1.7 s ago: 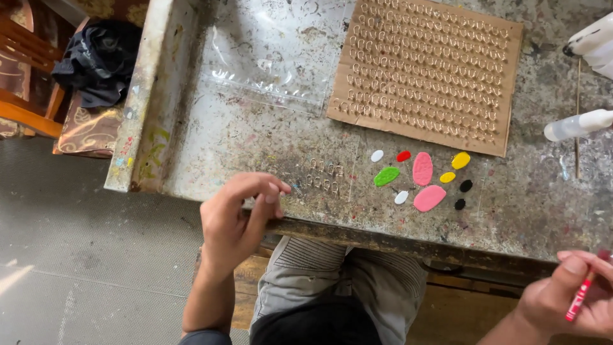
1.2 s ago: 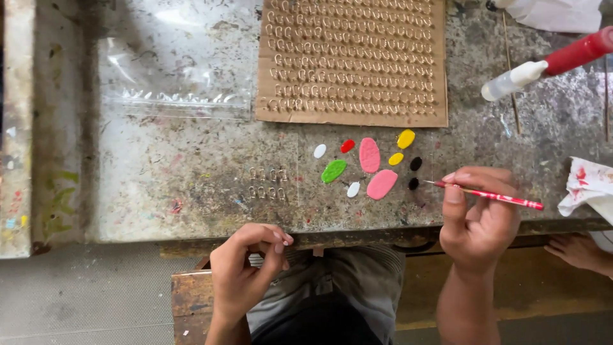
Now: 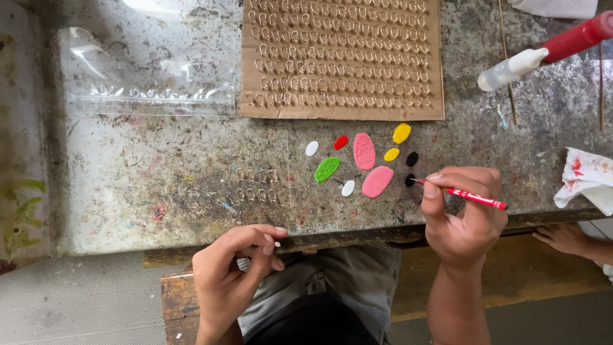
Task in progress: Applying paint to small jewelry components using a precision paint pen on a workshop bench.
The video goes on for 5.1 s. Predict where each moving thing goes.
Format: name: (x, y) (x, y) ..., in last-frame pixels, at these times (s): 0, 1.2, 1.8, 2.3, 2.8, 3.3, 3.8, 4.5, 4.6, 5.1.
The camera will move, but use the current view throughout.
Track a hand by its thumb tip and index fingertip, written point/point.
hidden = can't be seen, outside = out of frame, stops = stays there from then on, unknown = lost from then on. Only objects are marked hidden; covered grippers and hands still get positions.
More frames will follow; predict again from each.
red precision paint pen: (462, 194) (333, 263) (329, 264) (327, 265) (326, 264) (327, 265) (325, 266) (469, 199) (474, 196) (465, 192)
left hand: (271, 242)/(267, 250) (259, 246)/(267, 241) (256, 249)/(265, 243) (256, 248)/(264, 243) (255, 248)/(263, 244) (255, 248)/(263, 243) (255, 249)/(263, 243) (263, 243)/(264, 246) (264, 244)/(262, 248) (269, 244)/(265, 244)
right hand: (431, 182)/(438, 182) (295, 248)/(303, 251) (292, 250)/(299, 252) (292, 253)/(298, 253) (291, 251)/(297, 252) (291, 252)/(297, 253) (289, 258)/(298, 254) (426, 182)/(435, 185) (431, 180)/(440, 183) (424, 178)/(434, 183)

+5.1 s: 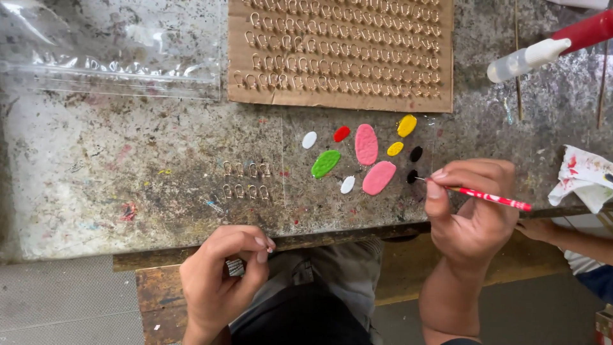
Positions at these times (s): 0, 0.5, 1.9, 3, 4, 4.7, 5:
red precision paint pen: (477, 194) (359, 279) (326, 275) stops
left hand: (263, 246)/(259, 247) (259, 247)/(258, 245) (247, 251)/(255, 245) stops
right hand: (434, 177)/(443, 182) (315, 262)/(324, 264) (286, 260)/(293, 256) stops

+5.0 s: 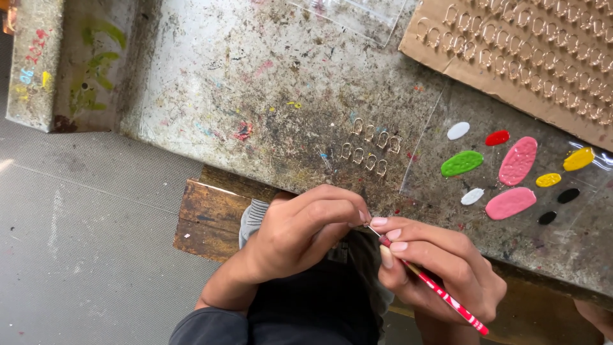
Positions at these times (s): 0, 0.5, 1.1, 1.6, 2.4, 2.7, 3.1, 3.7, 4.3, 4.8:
red precision paint pen: (431, 284) (432, 286) (480, 324) outside outside outside outside (591, 163) (594, 265) (445, 283)
small gold earring: (366, 224) (366, 225) (366, 226) (338, 214) (350, 217) (362, 223) (365, 225) (365, 227) stops
left hand: (346, 221)/(358, 217) (345, 221)/(357, 218) (346, 216)/(355, 219) (336, 207)/(330, 220) (348, 214)/(343, 220) (356, 219)/(351, 221) (358, 224)/(349, 230) (354, 224)/(340, 230) (361, 226)/(343, 232) (360, 230)/(334, 233)
right hand: (387, 248)/(397, 247) (388, 252)/(397, 250) (447, 283)/(458, 294) outside outside outside (581, 198)/(609, 202) (532, 147)/(559, 141) (511, 219)/(531, 226) (396, 248)/(409, 254)

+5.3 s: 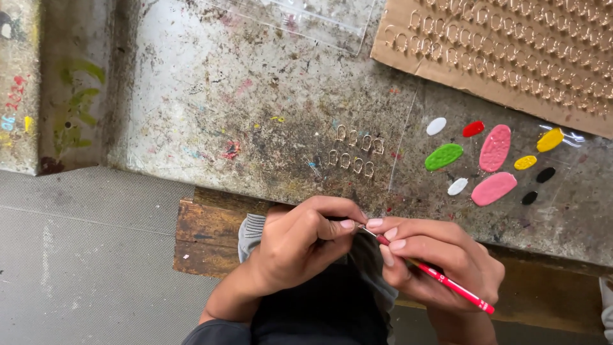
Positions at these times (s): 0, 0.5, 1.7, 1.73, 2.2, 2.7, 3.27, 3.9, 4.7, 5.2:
red precision paint pen: (431, 271) (428, 271) (425, 273) (425, 273) (424, 272) (425, 273) (428, 274) (481, 312) outside outside
small gold earring: (360, 226) (359, 226) (358, 227) (358, 227) (357, 227) (357, 227) (357, 226) (358, 225) (339, 218) (347, 244)
left hand: (352, 232)/(332, 235) (349, 230)/(334, 232) (348, 230)/(327, 235) (348, 230)/(327, 235) (347, 230)/(327, 234) (346, 231)/(326, 235) (344, 230)/(331, 233) (346, 228)/(332, 234) (338, 219)/(333, 221) (348, 239)/(349, 248)
right hand: (384, 246)/(394, 246) (383, 248)/(392, 246) (380, 250)/(390, 247) (380, 250)/(389, 247) (379, 253)/(390, 249) (380, 250)/(392, 249) (384, 250)/(396, 248) (442, 278)/(454, 285) outside outside

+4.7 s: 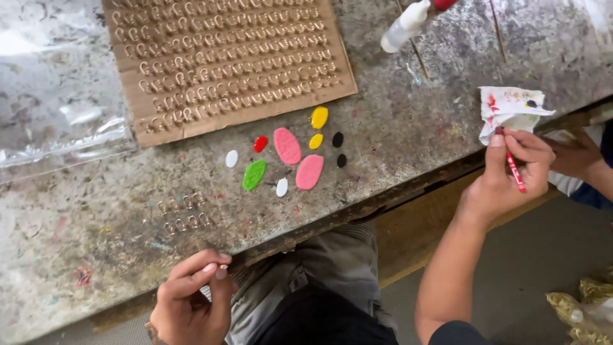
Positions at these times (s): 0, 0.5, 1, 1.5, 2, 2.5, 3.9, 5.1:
red precision paint pen: (511, 161) (515, 183) (441, 195) (436, 190) (432, 192) (436, 192) (439, 192) (460, 190)
small gold earring: (223, 266) (222, 287) (71, 53) (123, 85) (144, 104) (149, 104) (154, 101) (154, 101)
left hand: (217, 269)/(207, 275) (212, 285)/(208, 294) (33, 54)/(54, 57) (94, 85)/(109, 86) (117, 105)/(131, 108) (131, 102)/(133, 106) (114, 57)/(58, 93) (156, 200)/(166, 202)
right hand: (502, 135)/(505, 148) (519, 155)/(510, 170) (447, 169)/(444, 178) (442, 170)/(446, 168) (438, 169)/(435, 171) (443, 167)/(441, 173) (448, 170)/(446, 174) (461, 166)/(463, 170)

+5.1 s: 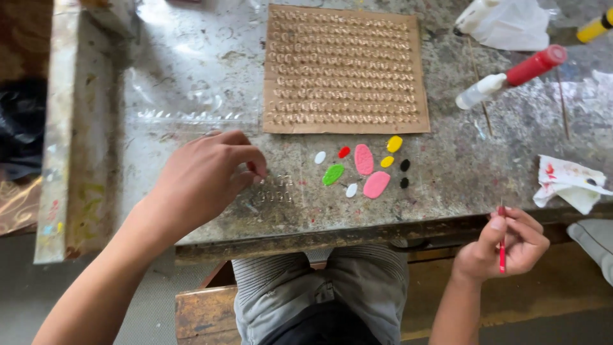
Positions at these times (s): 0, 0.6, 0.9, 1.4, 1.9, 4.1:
red precision paint pen: (502, 241) (547, 231) (548, 237) (539, 232) (510, 220) (515, 243)
small gold earring: (262, 180) (269, 237) (258, 237) (267, 259) (273, 246) (256, 245)
left hand: (255, 175)/(260, 180) (265, 232)/(259, 234) (250, 232)/(249, 236) (259, 253)/(258, 258) (263, 243)/(263, 245) (245, 237)/(248, 238)
right hand: (506, 219)/(508, 225) (548, 205)/(546, 215) (548, 211)/(542, 223) (545, 206)/(550, 212) (521, 197)/(521, 199) (524, 220)/(519, 211)

